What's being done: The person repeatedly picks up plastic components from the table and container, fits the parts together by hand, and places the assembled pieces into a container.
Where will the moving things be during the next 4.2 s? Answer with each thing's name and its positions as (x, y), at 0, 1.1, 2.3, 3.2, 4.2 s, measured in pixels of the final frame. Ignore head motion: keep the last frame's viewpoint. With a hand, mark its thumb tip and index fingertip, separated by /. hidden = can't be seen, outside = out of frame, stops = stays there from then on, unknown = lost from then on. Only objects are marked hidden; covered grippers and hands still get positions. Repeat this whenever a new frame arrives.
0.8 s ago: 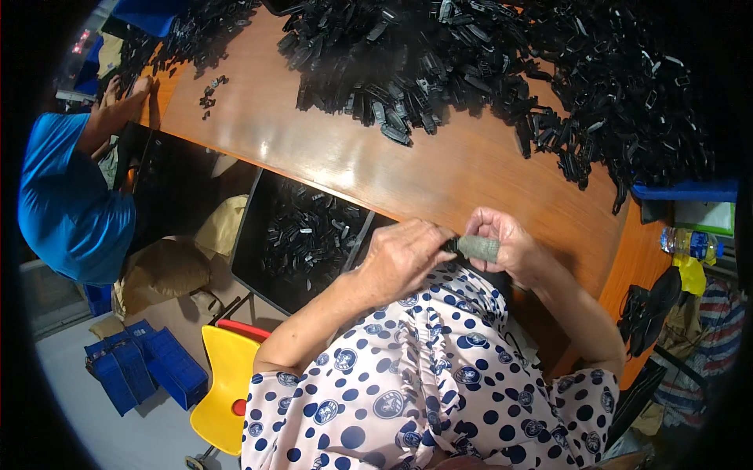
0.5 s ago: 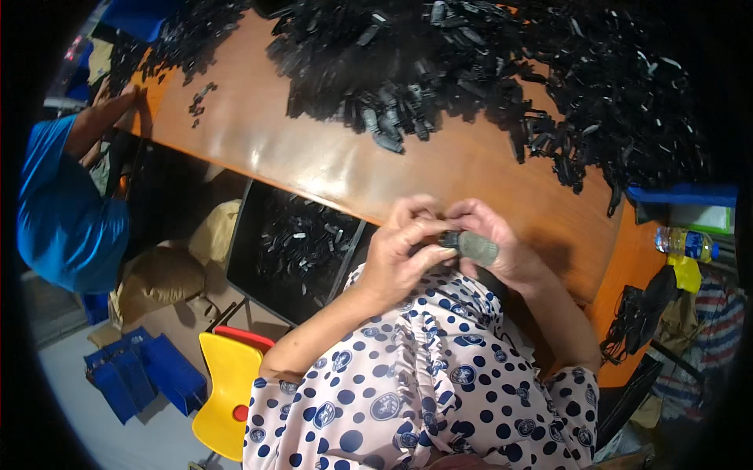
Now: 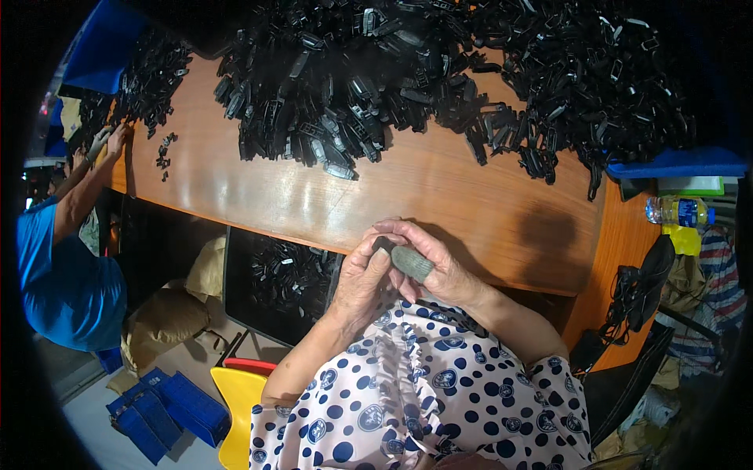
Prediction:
black plastic buckle body: hidden (363, 189) (425, 264) hidden hidden
black plastic loop frame: hidden (496, 134) (433, 264) hidden hidden
left hand: (384, 255)/(402, 244) (370, 196)/(358, 185) (427, 273)/(425, 255) (387, 202)/(393, 196) (394, 198)/(393, 183)
right hand: (396, 257)/(376, 230) (502, 157)/(502, 148) (441, 261)/(444, 257) (438, 215)/(433, 185) (471, 209)/(465, 178)

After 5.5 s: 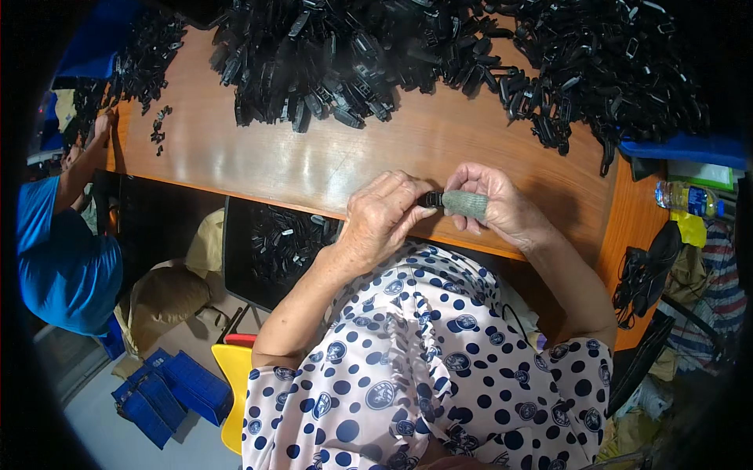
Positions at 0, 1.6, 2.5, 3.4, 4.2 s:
black plastic buckle body: hidden hidden (431, 182) (433, 207) (423, 163)
black plastic loop frame: hidden (508, 74) (461, 183) (444, 207) (431, 162)
left hand: (427, 213)/(429, 192) (337, 139)/(340, 132) (430, 199)/(432, 177) (440, 219)/(440, 198) (430, 167)/(443, 163)
right hand: (454, 200)/(447, 194) (508, 84)/(506, 72) (475, 195)/(462, 170) (460, 214)/(444, 198) (437, 176)/(424, 144)

